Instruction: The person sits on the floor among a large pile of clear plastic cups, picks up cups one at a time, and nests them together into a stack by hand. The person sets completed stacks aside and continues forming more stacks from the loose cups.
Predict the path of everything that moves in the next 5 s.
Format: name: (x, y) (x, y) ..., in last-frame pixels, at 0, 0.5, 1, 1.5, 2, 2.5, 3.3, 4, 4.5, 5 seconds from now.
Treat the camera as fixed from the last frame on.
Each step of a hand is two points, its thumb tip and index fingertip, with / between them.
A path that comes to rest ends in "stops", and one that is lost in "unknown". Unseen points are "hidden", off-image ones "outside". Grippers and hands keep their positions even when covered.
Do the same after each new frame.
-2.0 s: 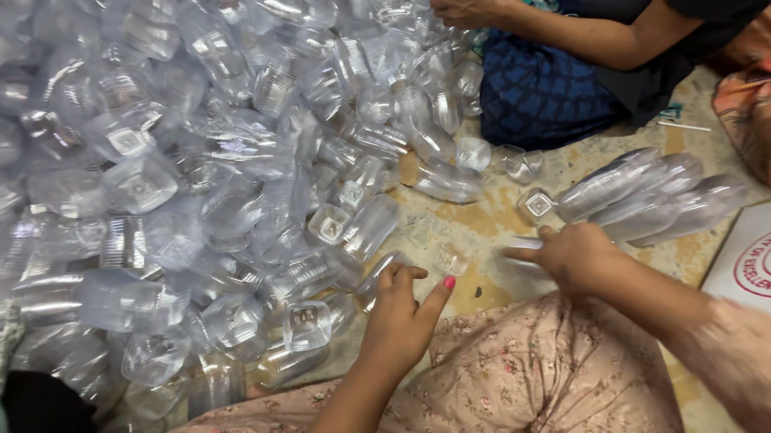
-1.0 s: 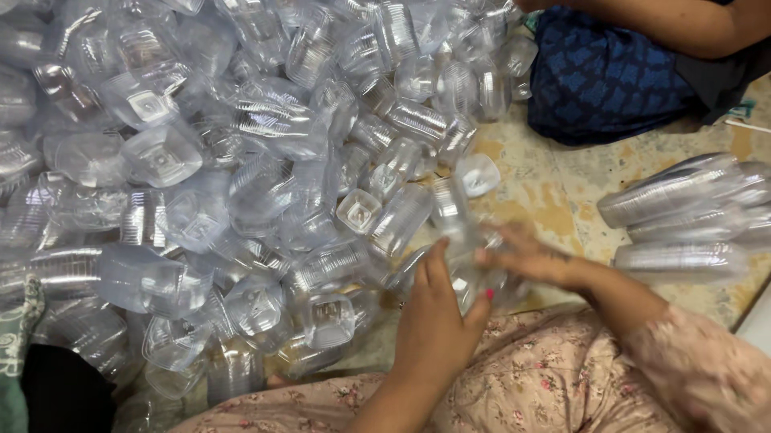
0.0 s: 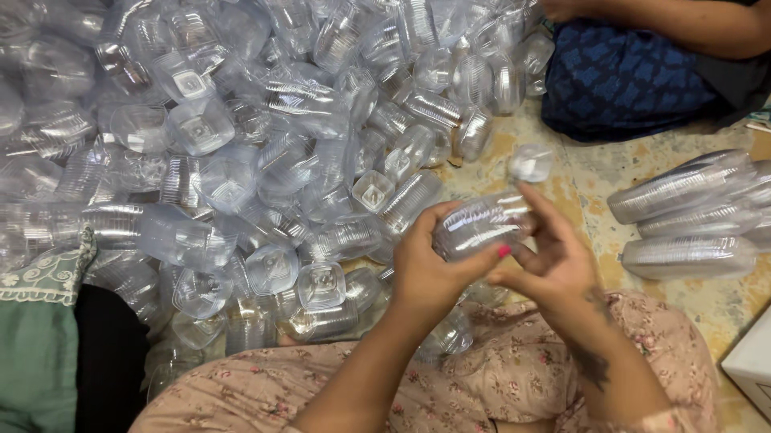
tall stack of clear plastic cups: (482, 226) (497, 253) (494, 261) (478, 268) (486, 287) (485, 290) (479, 264) (474, 261) (470, 264) (465, 263)
left hand: (496, 253)/(462, 213) (507, 308)/(481, 222) (502, 323)/(469, 225) (481, 282)/(483, 246) (487, 298)/(494, 268) (483, 282)/(492, 270) (476, 243)/(452, 238) (461, 266)/(453, 233) (467, 269)/(455, 236) (471, 268)/(453, 240)
right hand: (493, 274)/(524, 185) (488, 300)/(518, 215) (482, 301)/(496, 225) (478, 318)/(479, 221) (487, 329)/(487, 255) (474, 333)/(482, 257) (545, 236)/(483, 207) (503, 263)/(475, 227) (494, 268)/(473, 228) (491, 271)/(474, 229)

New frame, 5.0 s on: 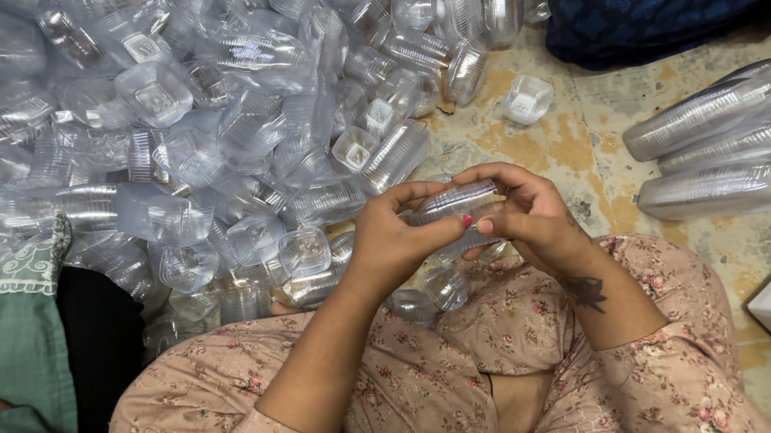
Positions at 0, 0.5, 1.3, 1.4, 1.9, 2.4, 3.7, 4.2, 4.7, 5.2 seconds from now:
tall stack of clear plastic cups: (455, 216) (454, 217) (454, 219) (454, 219) (454, 221) (455, 221) (438, 215) stops
left hand: (460, 221)/(443, 192) (457, 222)/(440, 191) (462, 225)/(437, 194) (465, 228)/(437, 195) (469, 230)/(438, 195) (473, 235)/(437, 199) (448, 210)/(407, 196) (467, 213)/(426, 203) stops
right hand: (483, 222)/(465, 179) (501, 218)/(462, 176) (495, 222)/(459, 179) (494, 225)/(459, 181) (494, 226)/(458, 182) (510, 231)/(458, 183) (472, 205)/(459, 192) (489, 213)/(474, 190) (496, 210)/(480, 191) (483, 210)/(473, 191)

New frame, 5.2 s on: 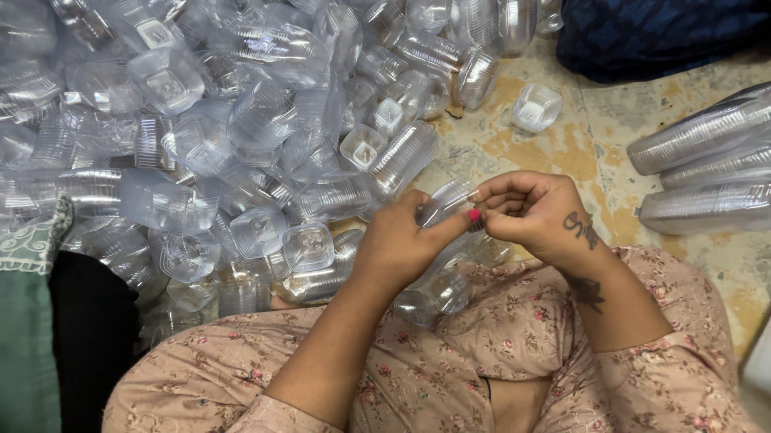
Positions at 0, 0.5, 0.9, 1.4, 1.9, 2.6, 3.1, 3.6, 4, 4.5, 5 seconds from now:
tall stack of clear plastic cups: (446, 221) (446, 227) (427, 225) (435, 237) (448, 231) (429, 227) (469, 241) (468, 241) (410, 210) (393, 200) (396, 201)
left hand: (471, 216)/(424, 205) (474, 210)/(440, 191) (430, 180)/(414, 174) (435, 190)/(431, 190) (458, 200)/(435, 185) (444, 188)/(419, 179) (493, 234)/(458, 213) (494, 231)/(451, 219) (395, 149)/(397, 133) (341, 134)/(389, 139) (355, 140)/(370, 135)
right hand: (486, 215)/(478, 197) (485, 213)/(470, 201) (488, 220)/(491, 194) (493, 200)/(510, 189) (470, 211)/(456, 205) (478, 233)/(467, 219) (496, 207)/(476, 198) (495, 208)/(475, 202) (463, 188)/(459, 176) (436, 260)/(432, 212) (422, 304)/(415, 285)

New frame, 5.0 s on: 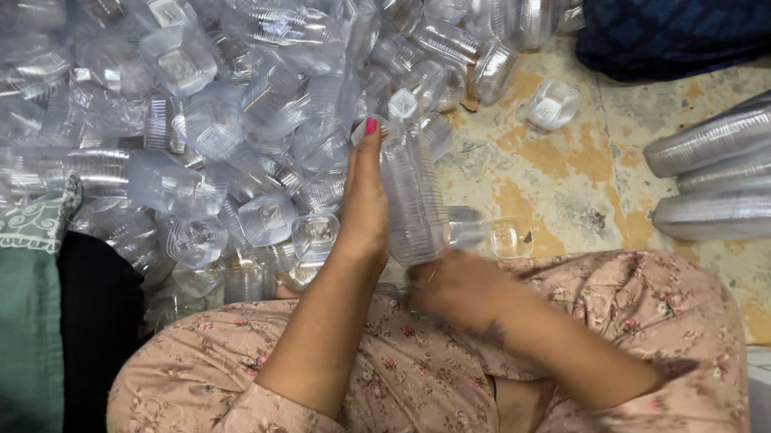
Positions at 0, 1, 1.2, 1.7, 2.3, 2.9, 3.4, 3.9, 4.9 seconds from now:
tall stack of clear plastic cups: (412, 192) (460, 256) (462, 259) (464, 265) (474, 273) (460, 231) (737, 188) (698, 186) (698, 186)
short stack of clear plastic cups: hidden hidden hidden hidden hidden hidden (480, 223) (455, 216) (464, 202)
left hand: (368, 129)/(381, 125) (477, 194)/(478, 213) (475, 200)/(480, 225) (478, 215)/(475, 242) (484, 205)/(497, 205) (416, 166)/(433, 166) (512, 214)/(488, 196) (446, 175)/(434, 166) (474, 202)/(460, 191)
right hand: (427, 299)/(420, 279) (532, 222)/(519, 197) (539, 230)/(526, 210) (541, 245)/(521, 224) (545, 218)/(514, 220) (453, 230)/(489, 146) (659, 209)/(669, 182) (472, 257)/(454, 218) (500, 210)/(537, 125)

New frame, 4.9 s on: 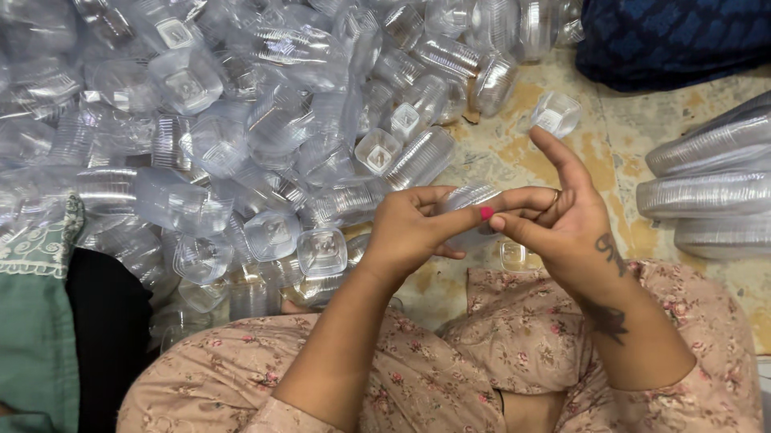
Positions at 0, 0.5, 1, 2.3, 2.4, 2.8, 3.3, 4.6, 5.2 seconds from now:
short stack of clear plastic cups: (467, 213) (469, 216) (474, 218) (467, 220) (467, 221) (466, 222) (468, 224) (469, 233) (419, 182)
left hand: (478, 214)/(463, 201) (483, 217)/(463, 196) (487, 223)/(470, 204) (484, 229)/(482, 187) (486, 230)/(485, 188) (486, 231)/(482, 192) (488, 230)/(485, 191) (487, 220)/(485, 213) (416, 149)/(419, 152)
right hand: (503, 221)/(538, 136) (503, 227)/(528, 140) (516, 230)/(528, 141) (507, 241)/(515, 150) (506, 242)/(513, 151) (508, 245)/(510, 154) (513, 247)/(510, 158) (512, 271)/(488, 192) (492, 231)/(476, 157)

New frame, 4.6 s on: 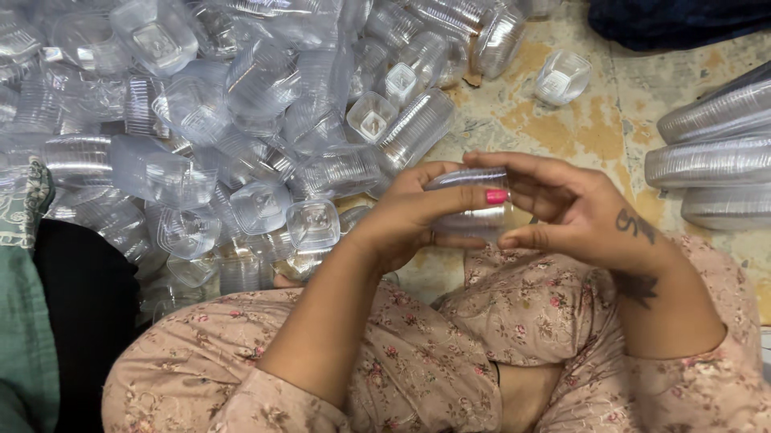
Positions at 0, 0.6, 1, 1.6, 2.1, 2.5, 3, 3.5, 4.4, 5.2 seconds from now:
short stack of clear plastic cups: (467, 202) (415, 149) (418, 178) (460, 184) (462, 191) (453, 186) (457, 186) (459, 172) (439, 208) (437, 196)
left hand: (487, 188)/(485, 181) (411, 112)/(415, 117) (419, 140)/(405, 121) (467, 176)/(462, 182) (476, 182)/(467, 180) (464, 168)/(452, 185) (461, 164)/(454, 181) (472, 177)/(464, 175) (442, 192)/(458, 186) (423, 181)/(442, 184)
right hand: (512, 242)/(488, 158) (492, 200)/(476, 121) (445, 223)/(440, 193) (493, 163)/(481, 170) (512, 140)/(494, 128) (499, 196)/(483, 132) (491, 200)/(477, 145) (486, 191)/(490, 121) (485, 214)/(521, 149) (479, 211)/(512, 139)

